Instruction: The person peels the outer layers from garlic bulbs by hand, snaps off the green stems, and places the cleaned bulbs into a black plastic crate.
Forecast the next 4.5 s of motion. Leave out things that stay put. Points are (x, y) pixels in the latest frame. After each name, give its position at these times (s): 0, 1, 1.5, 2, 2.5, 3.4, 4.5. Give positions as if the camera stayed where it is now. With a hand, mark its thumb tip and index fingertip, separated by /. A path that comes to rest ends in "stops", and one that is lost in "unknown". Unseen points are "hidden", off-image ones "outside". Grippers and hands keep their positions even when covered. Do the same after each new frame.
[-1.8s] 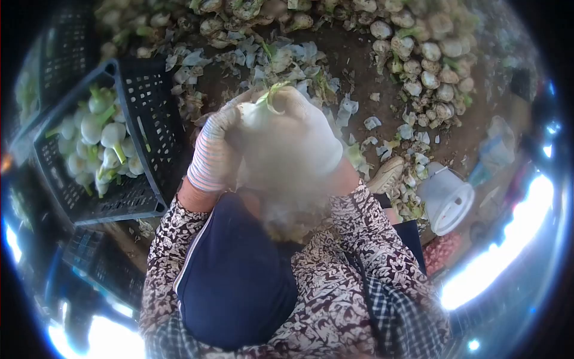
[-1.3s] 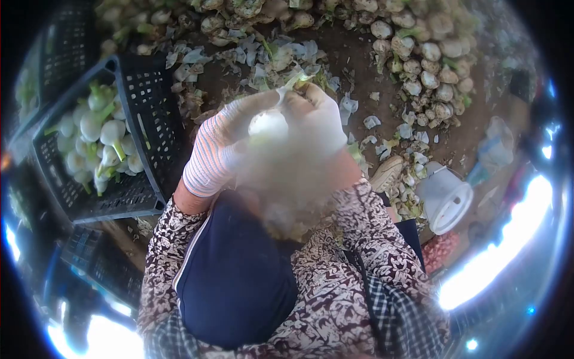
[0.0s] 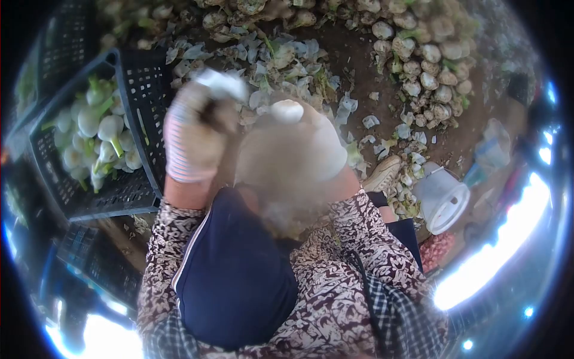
garlic bulb with short green stem: hidden (276, 56) (265, 105) (265, 111) (264, 114) (278, 127) (268, 102)
left hand: (205, 80)/(220, 75) (256, 86)/(236, 57) (263, 136)/(256, 85) (265, 137)/(254, 84) (266, 135)/(256, 84) (290, 162)/(265, 82) (235, 108)/(243, 103)
right hand: (288, 128)/(275, 100) (280, 59)/(276, 41) (269, 109)/(261, 82) (280, 110)/(263, 90) (287, 108)/(280, 97) (279, 103)/(284, 70) (271, 128)/(269, 88)

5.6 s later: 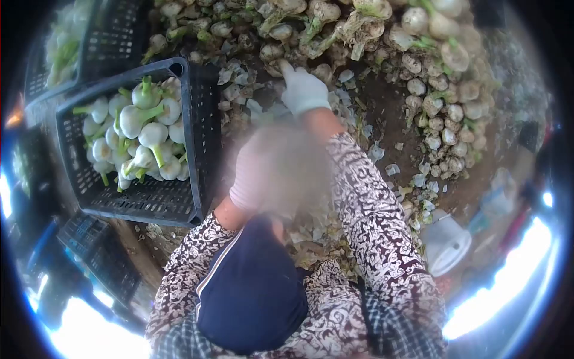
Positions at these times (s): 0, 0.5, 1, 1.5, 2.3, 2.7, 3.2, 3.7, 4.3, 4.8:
small garlic bulb with dry stem: (274, 67) (300, 145) (305, 158) (309, 159) (312, 165) (331, 156) (324, 165) (321, 145) (91, 84) hidden
garlic bulb with long green stem: (323, 73) (323, 73) (323, 73) (323, 73) (323, 73) (323, 73) (323, 73) (323, 73) (308, 105) (294, 134)
left hand: (288, 147)/(288, 136) (314, 168)/(298, 121) (326, 185)/(315, 138) (334, 188)/(319, 137) (338, 194)/(326, 146) (326, 175)/(328, 141) (309, 169)/(312, 159) (280, 136)/(286, 130) (75, 118)/(120, 62) (314, 165)/(300, 113)
right hand: (282, 88)/(287, 71) (332, 153)/(320, 116) (344, 177)/(329, 148) (348, 169)/(330, 149) (339, 142)/(344, 134) (341, 172)/(337, 140) (333, 184)/(335, 150) (329, 169)/(320, 145) (329, 92)/(333, 75) (329, 137)/(318, 124)

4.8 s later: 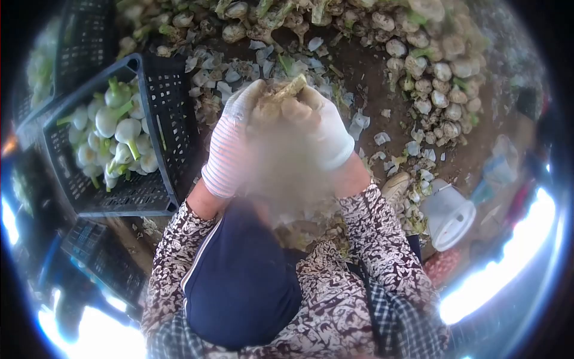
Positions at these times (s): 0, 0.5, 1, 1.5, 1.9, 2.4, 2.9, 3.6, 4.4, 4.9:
garlic bulb with long green stem: (268, 109) (266, 132) (264, 129) (276, 150) (232, 97) (252, 105) (257, 106) (270, 124) (275, 131) (281, 133)
left hand: (279, 135)/(255, 83) (289, 157)/(268, 98) (282, 139)/(267, 109) (270, 143)/(272, 132) (201, 93)/(225, 87) (220, 98)/(254, 98) (238, 103)/(252, 105) (259, 106)/(279, 115) (263, 111)/(279, 128) (271, 116)/(280, 117)
right hand: (281, 100)/(274, 91) (291, 125)/(276, 109) (294, 130)/(291, 115) (298, 129)/(292, 124) (266, 226)/(254, 215) (271, 131)/(267, 121) (305, 138)/(318, 94) (294, 137)/(294, 103) (291, 151)/(297, 109) (349, 105)/(356, 81)

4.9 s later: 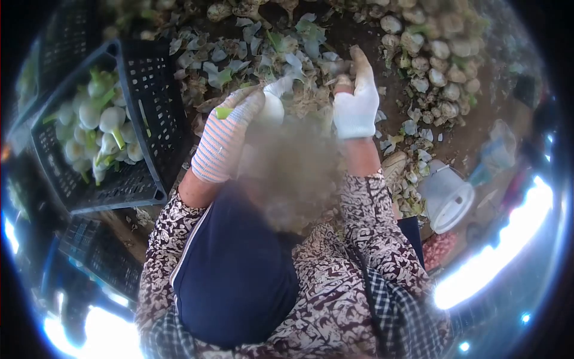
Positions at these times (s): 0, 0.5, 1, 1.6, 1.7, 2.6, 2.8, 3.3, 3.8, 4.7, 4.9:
garlic bulb with long green stem: (270, 109) (270, 111) (212, 127) hidden hidden hidden hidden hidden hidden hidden hidden
garlic bulb with slender green stem: hidden hidden hidden (343, 16) (276, 84) (257, 107) (254, 102) (263, 106) (269, 98) (245, 81) (244, 78)
left hand: (257, 91)/(268, 92) (265, 132)/(256, 79) (186, 140)/(186, 89) (280, 102)/(243, 32) (288, 117)/(268, 47) (246, 105)/(272, 90) (272, 112)/(250, 75) (257, 115)/(245, 93) (243, 85)/(255, 80) (218, 86)/(230, 82) (220, 76)/(238, 76)
right hand: (342, 79)/(349, 55) (316, 79)/(314, 68) (287, 90)/(284, 72) (366, 24)/(360, 0) (311, 71)/(298, 55) (293, 113)/(291, 98) (289, 116)/(287, 97) (292, 123)/(287, 109) (313, 133)/(297, 130) (286, 161)/(280, 151) (288, 122)/(284, 84)

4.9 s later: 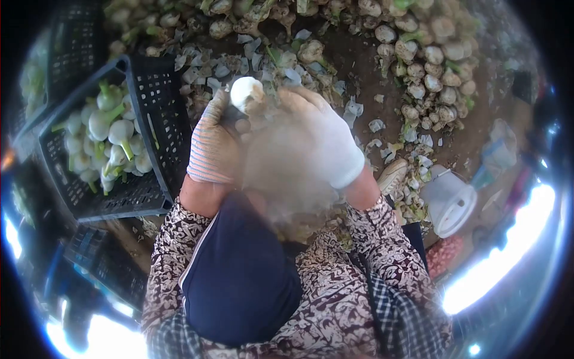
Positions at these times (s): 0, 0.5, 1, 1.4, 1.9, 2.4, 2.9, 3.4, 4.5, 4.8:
garlic bulb with slender green stem: (247, 94) (251, 97) (246, 97) (246, 100) (255, 110) (61, 174) hidden hidden hidden hidden
large garlic bulb with thick green stem: (310, 51) (310, 51) (310, 51) (310, 51) (310, 51) (315, 54) (274, 100) (275, 119) (264, 140) (260, 127)
left hand: (224, 92)/(240, 92) (236, 105)/(245, 110) (224, 106)/(239, 98) (228, 101)/(244, 102) (250, 119)/(251, 107) (75, 184)/(81, 143) (287, 133)/(262, 73) (277, 141)/(269, 95) (264, 123)/(259, 97) (244, 107)/(252, 101)
right hand: (288, 134)/(283, 99) (269, 114)/(272, 97) (269, 126)/(271, 98) (305, 94)/(307, 77) (331, 79)/(332, 62) (325, 73)/(315, 48) (299, 95)/(284, 80) (294, 124)/(282, 97) (298, 136)/(291, 125) (304, 105)/(296, 99)

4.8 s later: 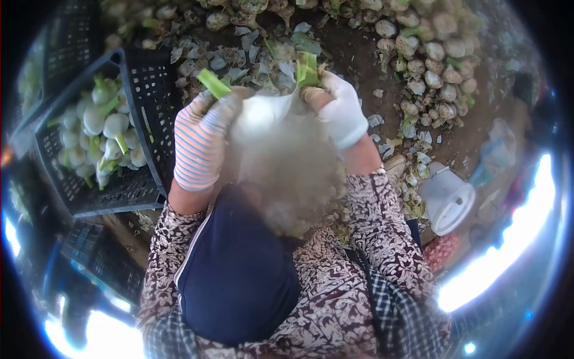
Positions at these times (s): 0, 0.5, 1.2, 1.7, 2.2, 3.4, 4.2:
large garlic bulb with thick green stem: (256, 119) (251, 105) (243, 83) (247, 94) (259, 103) (140, 138) hidden
tan garlic bulb with green stem: hidden hidden hidden hidden hidden (323, 60) (258, 102)
left hand: (239, 99)/(248, 92) (216, 88)/(249, 81) (216, 80)/(230, 74) (219, 88)/(235, 87) (228, 91)/(242, 92) (125, 159)/(113, 160) (280, 127)/(251, 72)
right hand: (302, 98)/(293, 91) (294, 120)/(285, 75) (316, 110)/(327, 74) (314, 80)/(317, 70) (321, 69)/(326, 61) (323, 102)/(322, 80) (294, 103)/(295, 81)

